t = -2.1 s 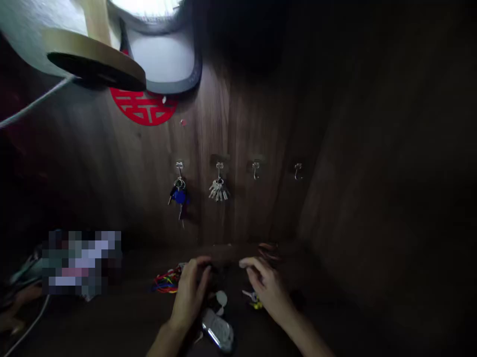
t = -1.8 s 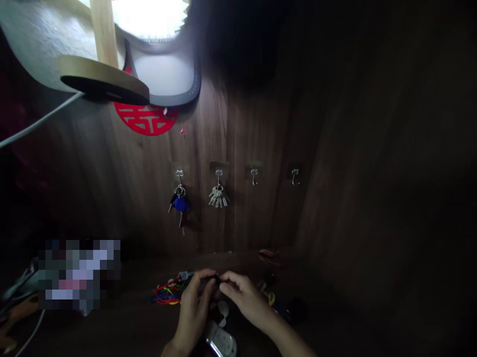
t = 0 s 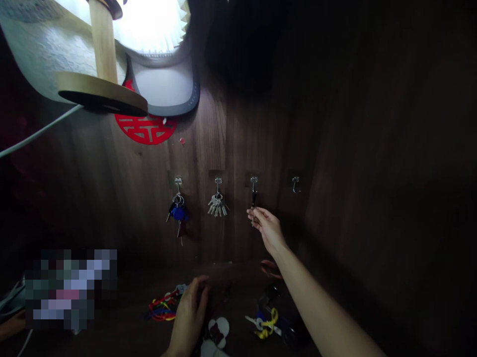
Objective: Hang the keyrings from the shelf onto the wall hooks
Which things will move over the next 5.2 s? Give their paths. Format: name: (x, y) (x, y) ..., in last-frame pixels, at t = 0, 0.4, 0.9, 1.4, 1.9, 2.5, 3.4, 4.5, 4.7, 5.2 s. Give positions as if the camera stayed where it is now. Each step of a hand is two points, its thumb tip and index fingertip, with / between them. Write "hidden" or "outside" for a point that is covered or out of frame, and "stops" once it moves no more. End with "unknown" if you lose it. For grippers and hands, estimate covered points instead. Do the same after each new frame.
multicolored braided tassel keyring: (164, 305) (164, 305) (164, 305) (164, 305) (169, 308) (227, 305) (205, 299) (211, 296) (211, 296) (221, 294)
left hand: (206, 289)/(209, 282) (205, 289)/(207, 283) (201, 291)/(208, 283) (210, 311)/(212, 300) (215, 299)/(216, 304) (219, 319)/(222, 304) (161, 287)/(169, 272) (186, 277)/(185, 277) (191, 280)/(190, 278) (207, 299)/(214, 296)
right hand: (254, 209)/(253, 209) (254, 238)/(253, 235) (247, 289)/(241, 292) (262, 284)/(257, 285) (235, 303)/(223, 289) (243, 289)/(239, 292) (250, 288)/(244, 289) (257, 280)/(251, 282) (273, 271)/(269, 270) (299, 281)/(293, 281)

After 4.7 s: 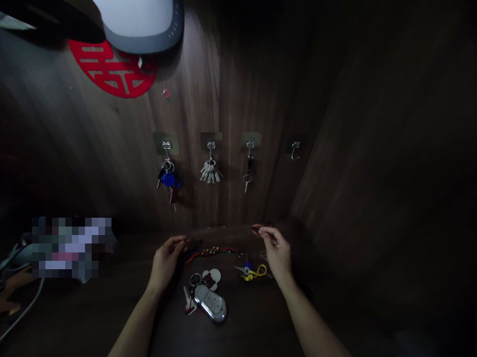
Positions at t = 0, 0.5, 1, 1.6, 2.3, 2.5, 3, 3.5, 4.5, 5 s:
multicolored braided tassel keyring: (206, 252) (214, 251) (203, 241) (187, 235) (176, 247) stops
dark key bunch with navy fob: hidden (286, 278) (286, 278) (286, 278) (286, 278) (286, 278) (279, 270) (287, 250) (285, 231) (300, 195)
left hand: (185, 240)/(186, 239) (201, 255)/(208, 253) (195, 253)/(199, 251) (184, 252)/(185, 242) (218, 285)/(219, 281) (217, 286)/(220, 278) (213, 275)/(216, 269) (214, 272)/(215, 267) stops
right hand: (264, 231)/(260, 231) (287, 239)/(282, 240) (274, 242)/(267, 240) (274, 248)/(270, 247) (274, 247)/(271, 247) (277, 245)/(274, 249) (275, 271)/(281, 275) (283, 240)/(279, 243) (289, 218)/(286, 216) (303, 185)/(305, 183)

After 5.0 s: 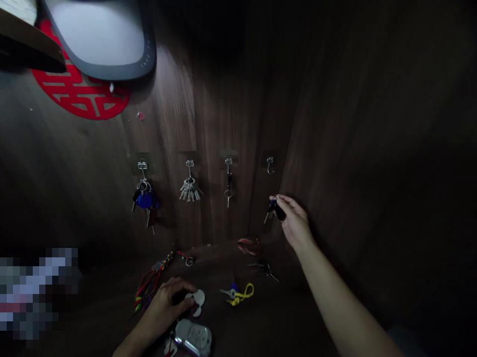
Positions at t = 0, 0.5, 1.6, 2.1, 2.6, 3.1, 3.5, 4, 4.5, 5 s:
dark key bunch with navy fob: (275, 209) (274, 181) (268, 186) stops
black-headed keys on ring: (265, 268) (265, 268) (265, 268) (265, 268) (260, 267) (230, 278) (197, 289) (196, 284) (187, 285) (189, 285)
left hand: (195, 299)/(197, 295) (195, 297)/(197, 294) (194, 298)/(196, 294) (193, 295)/(196, 296) (192, 289)/(195, 286) (194, 291)/(199, 281) (197, 295)/(201, 279) (195, 291)/(199, 286) (191, 281)/(191, 287) (190, 279)/(190, 286)
right hand: (277, 199)/(279, 196) (275, 172)/(279, 172) (269, 207)/(270, 203) (265, 252)/(262, 251) (260, 271)/(256, 262) (228, 274)/(232, 266) (196, 289)/(201, 287) (200, 277)/(205, 270) (190, 278)/(194, 268) (191, 281)/(192, 281)

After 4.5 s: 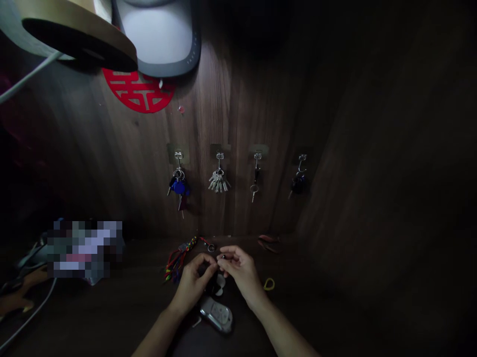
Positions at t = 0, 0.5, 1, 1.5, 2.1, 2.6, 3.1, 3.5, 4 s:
black-headed keys on ring: (215, 266) (217, 266) (265, 245) (313, 191) (304, 192) (299, 193) stops
left hand: (217, 263)/(216, 269) (218, 261)/(216, 268) (216, 264)/(216, 263) (219, 266)/(218, 270) (218, 265)/(218, 269) (217, 266)/(217, 270) (215, 266)/(216, 269) (197, 255)/(199, 255) (196, 256)/(198, 255)
right hand: (217, 260)/(220, 253) (218, 263)/(217, 263) (265, 226)/(263, 227) (310, 174)/(310, 177) (299, 177)/(300, 183) (291, 204)/(294, 204) (262, 244)/(263, 241) (222, 279)/(216, 283) (201, 283)/(197, 282)

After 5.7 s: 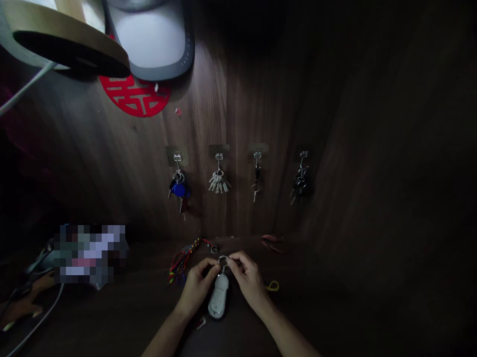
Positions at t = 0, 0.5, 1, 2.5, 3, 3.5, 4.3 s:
multicolored braided tassel keyring: (184, 256) (184, 256) (184, 256) (184, 256) (184, 256) (185, 251) (173, 254)
silver remote fob keyring with round tags: (219, 294) (269, 246) (304, 189) stops
left hand: (221, 265)/(222, 269) (218, 262)/(219, 262) (218, 261)/(220, 264) (216, 262)/(217, 264) (201, 257)/(203, 256) (187, 262)/(188, 251) (199, 313)/(206, 293)
right hand: (229, 259)/(227, 264) (278, 223)/(274, 224) (317, 165)/(313, 169) (291, 246)/(284, 241) (272, 263)/(263, 266) (258, 281)/(253, 282) (262, 274)/(255, 270)

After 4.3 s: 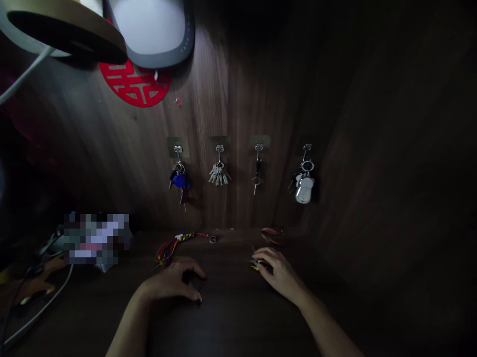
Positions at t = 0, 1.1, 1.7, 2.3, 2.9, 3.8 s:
small keys on red loop: hidden (230, 261) (241, 265) (250, 251) (266, 186) (260, 171)
left hand: (197, 296)/(204, 279) (230, 264)/(238, 262) (234, 266)/(239, 272) (232, 264)/(235, 273) stops
right hand: (259, 264)/(252, 260) (240, 267)/(230, 252) (246, 257)/(244, 260) (248, 239)/(247, 245) (265, 174)/(265, 177) (262, 160)/(261, 164)

